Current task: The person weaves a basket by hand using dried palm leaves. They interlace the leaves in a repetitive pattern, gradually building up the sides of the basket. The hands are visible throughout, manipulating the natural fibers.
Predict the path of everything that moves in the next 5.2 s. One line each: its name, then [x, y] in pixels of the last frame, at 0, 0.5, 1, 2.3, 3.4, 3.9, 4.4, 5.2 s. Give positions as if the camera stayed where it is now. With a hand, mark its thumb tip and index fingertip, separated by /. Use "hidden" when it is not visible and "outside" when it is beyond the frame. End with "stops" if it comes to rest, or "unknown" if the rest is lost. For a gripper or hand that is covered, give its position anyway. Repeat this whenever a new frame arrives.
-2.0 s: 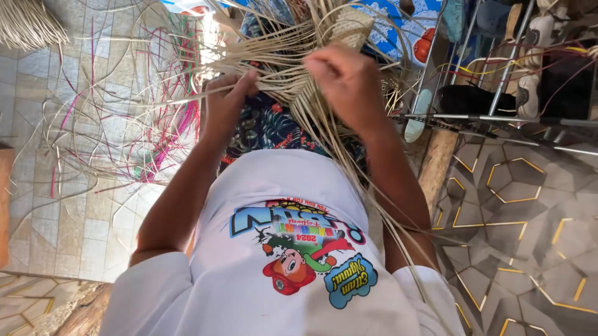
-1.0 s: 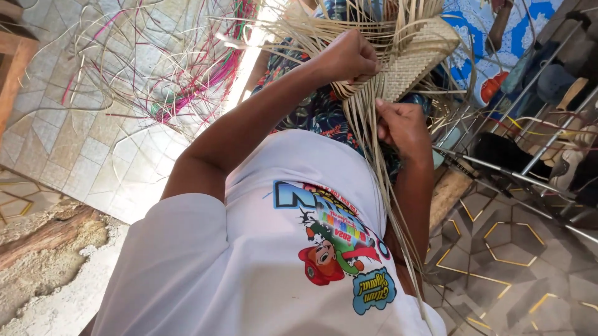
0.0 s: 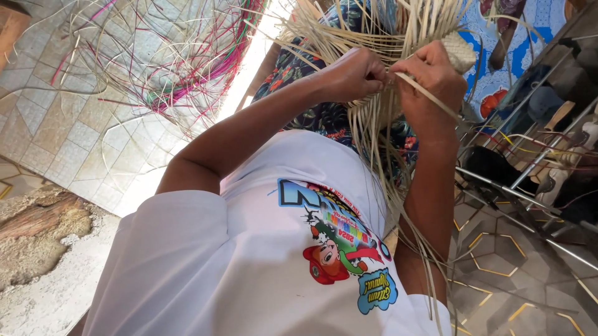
left hand: [373, 84]/[367, 93] [377, 88]/[364, 97] [380, 85]/[366, 94] [390, 83]/[385, 91] [388, 92]/[385, 97] [389, 87]/[390, 88] [390, 83]/[386, 89] [393, 90]/[384, 95]
right hand: [391, 65]/[394, 69] [381, 106]/[379, 109] [381, 111]/[384, 122] [397, 70]/[415, 77] [409, 60]/[406, 68] [401, 78]/[409, 80] [397, 62]/[404, 63] outside

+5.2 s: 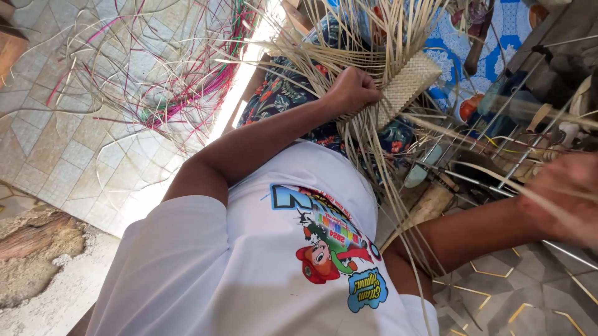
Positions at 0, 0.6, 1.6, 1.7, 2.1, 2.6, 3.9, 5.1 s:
left hand: [380, 96]/[372, 101] [380, 61]/[379, 66] [392, 85]/[365, 87] [389, 93]/[365, 91] [384, 102]/[368, 98] [375, 100]/[366, 93] [388, 93]/[373, 100] [392, 89]/[376, 96]
right hand: [596, 185]/[592, 185] [359, 131]/[374, 148] [358, 131]/[372, 148] [357, 132]/[374, 148] [356, 133]/[378, 148] [389, 108]/[389, 117] [351, 61]/[340, 62] [399, 92]/[401, 90]

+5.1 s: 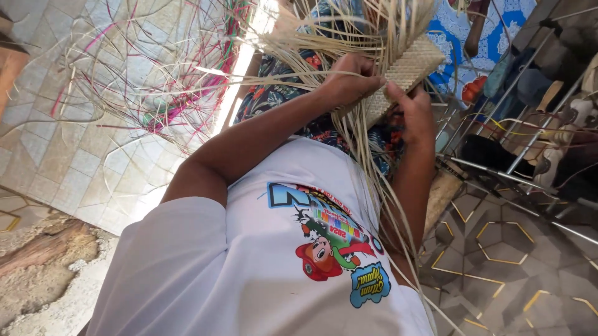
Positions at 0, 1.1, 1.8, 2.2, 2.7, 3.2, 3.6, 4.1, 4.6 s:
partly woven palm leaf basket: [394, 75] [419, 70] [409, 69] [403, 64] [402, 67] [401, 69] [397, 68] [390, 64] [389, 63]
left hand: [385, 79]/[369, 87] [389, 77]/[386, 80] [378, 75]/[371, 81] [380, 74]/[370, 81] [371, 80]/[373, 88] [371, 81]/[362, 89] [379, 82]/[372, 89] [369, 81]/[370, 88] [370, 80]/[370, 87]
right hand: [393, 82]/[395, 79] [410, 88]/[440, 71] [428, 82]/[438, 84] [385, 68]/[397, 68] [372, 98]/[372, 103] [377, 106]/[374, 108] [389, 81]/[383, 87] [383, 74]/[387, 65] [378, 70]/[383, 66]

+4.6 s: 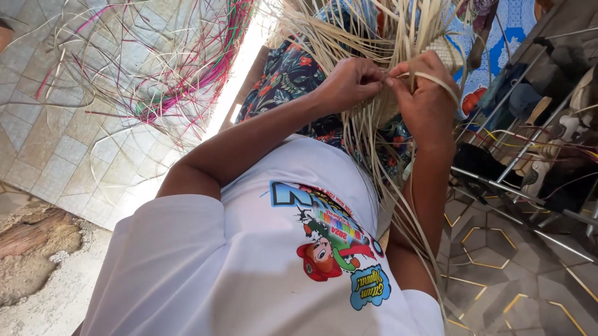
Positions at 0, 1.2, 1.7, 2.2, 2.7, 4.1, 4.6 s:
partly woven palm leaf basket: [400, 71] [405, 80] [402, 84] [399, 80] [401, 71] [396, 80] [399, 77]
right hand: [390, 78]/[395, 74] [401, 96]/[398, 102] [439, 66]/[440, 72] [393, 86]/[404, 82] [395, 85]/[397, 88] [361, 128]/[367, 141] [366, 120]/[373, 130]

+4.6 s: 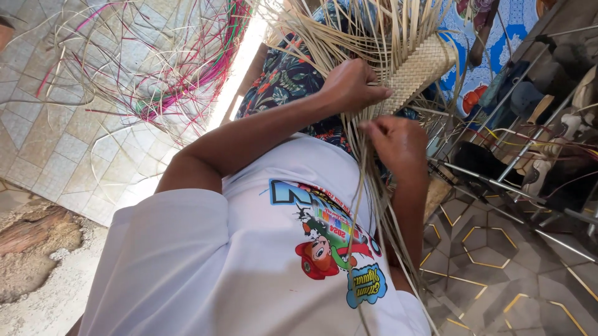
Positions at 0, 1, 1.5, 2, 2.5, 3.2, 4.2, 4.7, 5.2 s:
partly woven palm leaf basket: [398, 77] [398, 78] [401, 76] [411, 86] [400, 83] [390, 78] [412, 75] [405, 72] [400, 68]
left hand: [392, 92]/[367, 99] [390, 93]/[392, 96] [394, 90]/[388, 95] [393, 87]/[390, 98] [392, 83]/[379, 95] [372, 69]/[360, 86] [388, 77]/[381, 83] [379, 80]/[372, 86] [372, 83]/[365, 90]
right hand: [365, 120]/[372, 130] [387, 100]/[393, 90] [407, 89]/[420, 97] [289, 84]/[287, 84] [247, 115]/[253, 117] [402, 86]/[405, 83] [407, 93]/[432, 80] [404, 105]/[408, 109] [390, 62]/[396, 65]

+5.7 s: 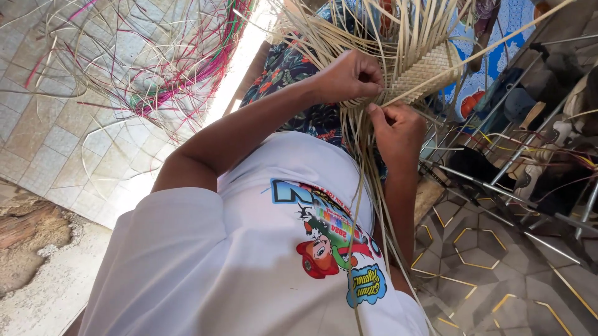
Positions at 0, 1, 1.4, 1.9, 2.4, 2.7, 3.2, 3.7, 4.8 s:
left hand: [377, 89]/[373, 96] [377, 90]/[375, 98] [376, 87]/[374, 92] [376, 86]/[373, 92] [380, 86]/[372, 98] [383, 91]/[376, 100] [381, 91]/[377, 98] [384, 88]/[384, 91] [388, 87]/[384, 97]
right hand: [371, 107]/[386, 132] [394, 76]/[388, 83] [417, 55]/[409, 61] [391, 63]/[400, 63] [418, 105]/[419, 120] [384, 109]/[383, 119] [416, 64]/[412, 73] [398, 78]/[402, 82] [394, 82]/[398, 77]

